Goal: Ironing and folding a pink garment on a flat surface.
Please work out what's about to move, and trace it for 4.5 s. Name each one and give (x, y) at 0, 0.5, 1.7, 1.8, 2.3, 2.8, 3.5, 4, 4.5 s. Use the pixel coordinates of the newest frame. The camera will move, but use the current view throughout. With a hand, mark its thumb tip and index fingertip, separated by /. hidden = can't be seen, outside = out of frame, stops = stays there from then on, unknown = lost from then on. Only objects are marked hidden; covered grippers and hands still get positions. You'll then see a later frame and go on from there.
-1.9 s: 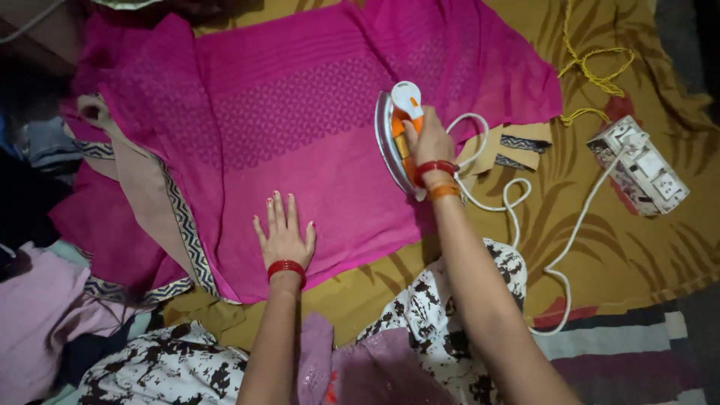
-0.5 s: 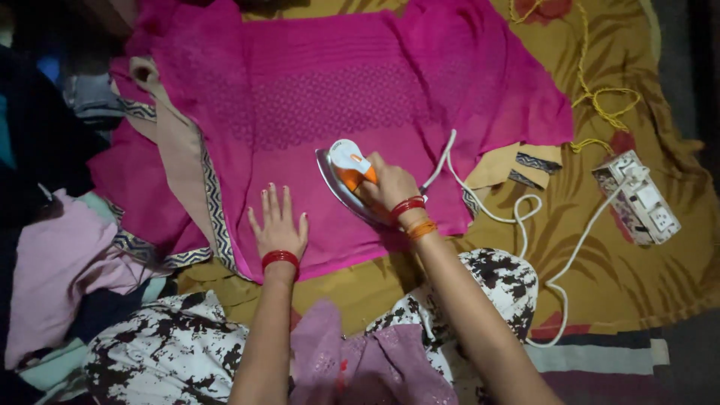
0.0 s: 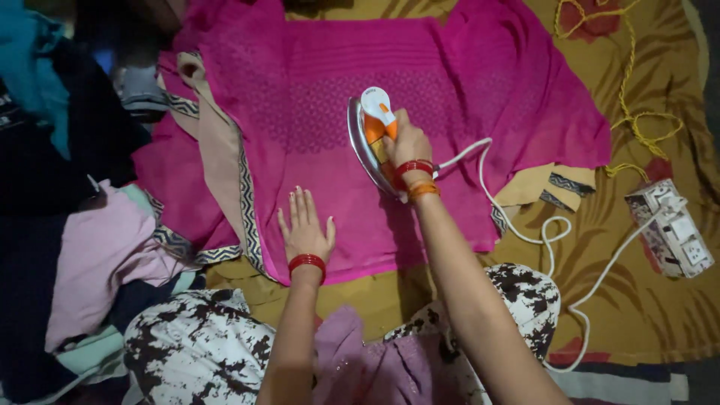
orange and white electric iron: (377, 141) (353, 194) (336, 198) (342, 202) (339, 194) (365, 210) (412, 184) (446, 149) (455, 160)
pink garment with beige lining: (343, 141) (355, 136) (367, 134) (368, 132) (363, 129) (357, 131) (352, 134) (355, 132) (350, 135)
left hand: (329, 218)/(304, 190) (319, 220)/(290, 198) (317, 245)/(293, 206) (318, 248)/(295, 206) (322, 252)/(292, 205) (331, 220)/(323, 186) (349, 213)/(329, 183) stops
right hand: (384, 138)/(397, 122) (366, 196)/(372, 173) (337, 191)/(345, 176) (337, 193)/(342, 184) (342, 177)/(349, 170) (368, 192)/(379, 184) (418, 165)/(427, 163) (458, 127)/(466, 131) (464, 141)/(476, 142)

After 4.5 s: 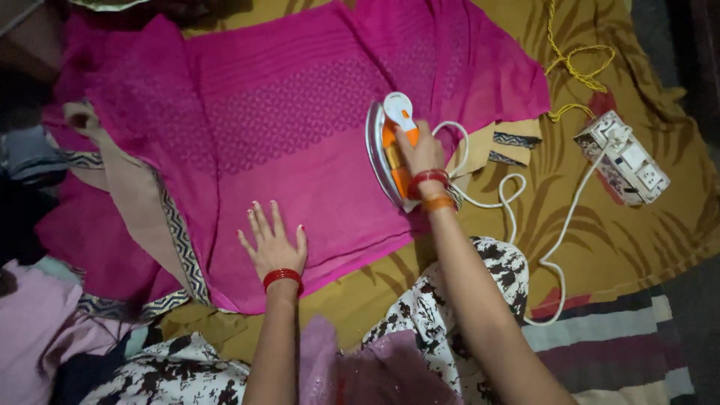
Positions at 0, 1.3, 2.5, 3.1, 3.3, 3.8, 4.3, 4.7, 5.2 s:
orange and white electric iron: (394, 149) (431, 167) (637, 211) (624, 217) (584, 191) (555, 186) (570, 178) (583, 176) (583, 176)
pink garment with beige lining: (281, 146) (272, 133) (280, 113) (280, 113) (280, 113) (280, 113) (280, 113) (272, 103) (284, 100)
left hand: (299, 228)/(271, 202) (337, 233)/(310, 204) (522, 212)/(514, 170) (535, 249)/(535, 250) (506, 176)/(505, 169) (387, 232)/(375, 193) (356, 251)/(348, 214) (344, 251)/(333, 235) (318, 233)/(307, 230)
right hand: (397, 128)/(411, 125) (458, 167)/(462, 163) (614, 221)/(633, 223) (599, 223)/(612, 226) (572, 205)/(588, 203) (548, 191)/(556, 190) (564, 195)/(585, 198) (433, 179)/(433, 169) (385, 215)/(380, 206)

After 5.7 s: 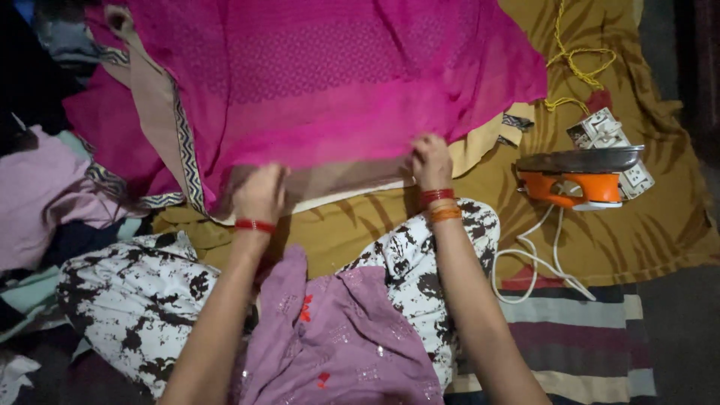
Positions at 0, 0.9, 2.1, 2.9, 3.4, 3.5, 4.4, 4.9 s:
left hand: (283, 174)/(277, 171) (290, 203)/(284, 197) (286, 196)/(280, 190) (278, 199)/(268, 186) (332, 195)/(335, 194) (330, 193)/(333, 192) (325, 161)/(327, 167) (254, 158)/(261, 159)
right hand: (420, 148)/(417, 137) (366, 184)/(369, 176) (404, 161)/(399, 152) (369, 184)/(369, 177) (366, 174)/(368, 165) (362, 178)/(363, 173) (368, 165)/(368, 159) (400, 143)/(401, 132)

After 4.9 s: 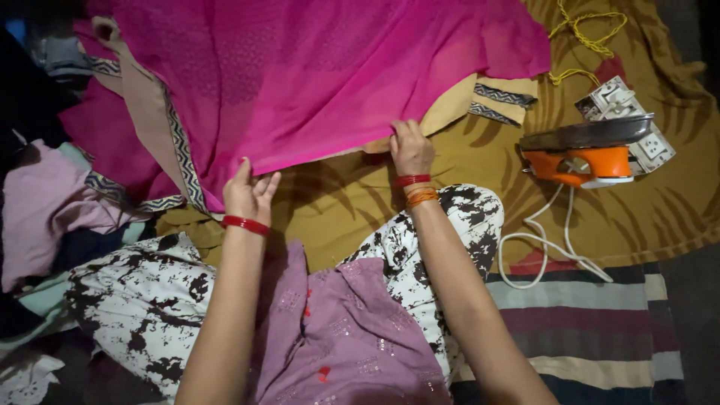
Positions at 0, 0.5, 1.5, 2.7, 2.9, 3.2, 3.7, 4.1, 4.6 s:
left hand: (246, 159)/(254, 160) (215, 166)/(224, 162) (166, 194)/(179, 189) (258, 157)/(280, 148) (235, 159)/(258, 148) (212, 163)/(235, 151) (205, 172)/(227, 159) (194, 176)/(216, 162) (185, 178)/(204, 164)
right hand: (393, 133)/(393, 122) (382, 144)/(375, 136) (368, 161)/(358, 150) (379, 150)/(374, 137) (385, 150)/(381, 134) (391, 148)/(388, 132) (396, 147)/(396, 134) (404, 144)/(405, 134) (405, 147)/(404, 135)

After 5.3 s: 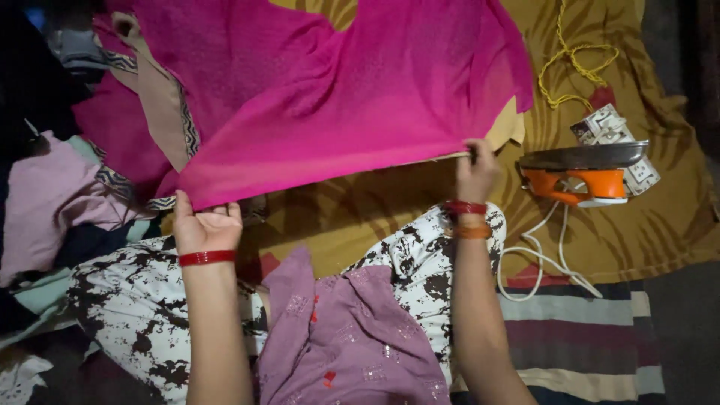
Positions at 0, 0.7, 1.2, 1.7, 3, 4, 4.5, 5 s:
pink garment with beige lining: (321, 96) (307, 76) (103, 42) (288, 4) (329, 91) (297, 76) (303, 48) (304, 45)
left hand: (175, 190)/(195, 177) (56, 3)/(91, 21) outside (123, 91)/(123, 103) (225, 217)/(206, 218) (258, 67)/(245, 38) outside outside
right hand: (465, 148)/(468, 141) outside outside (554, 24)/(553, 13) (500, 165)/(505, 162) (321, 58)/(330, 24) outside outside

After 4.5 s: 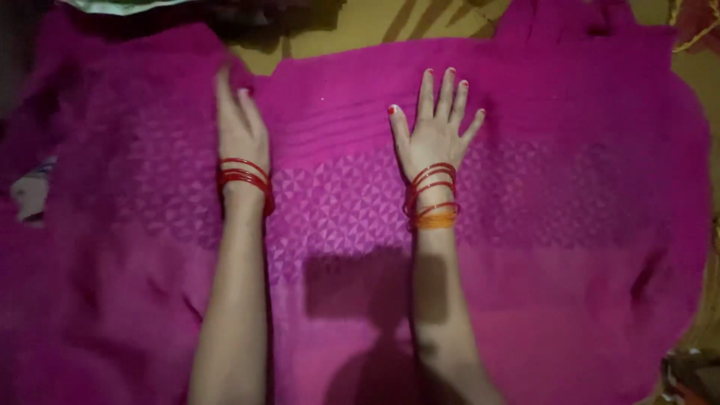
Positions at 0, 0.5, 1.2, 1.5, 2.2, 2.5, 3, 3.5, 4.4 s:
pink garment with beige lining: (343, 214) (346, 211) (343, 225) (343, 226) (351, 221) (349, 219) (359, 214) (363, 222) (351, 209)
left hand: (245, 86)/(223, 54) (217, 111)/(209, 90) (224, 111)/(221, 108) (211, 111)/(209, 93) (267, 124)/(249, 113) (227, 113)/(234, 94) (344, 125)/(333, 89) (348, 135)/(325, 91) (318, 112)/(294, 69)
right hand: (394, 110)/(432, 72) (393, 117)/(420, 82) (389, 128)/(413, 94) (388, 131)/(410, 97) (390, 131)/(413, 97) (389, 129)/(412, 93) (363, 137)/(374, 91) (362, 145)/(362, 104) (419, 105)/(443, 65)

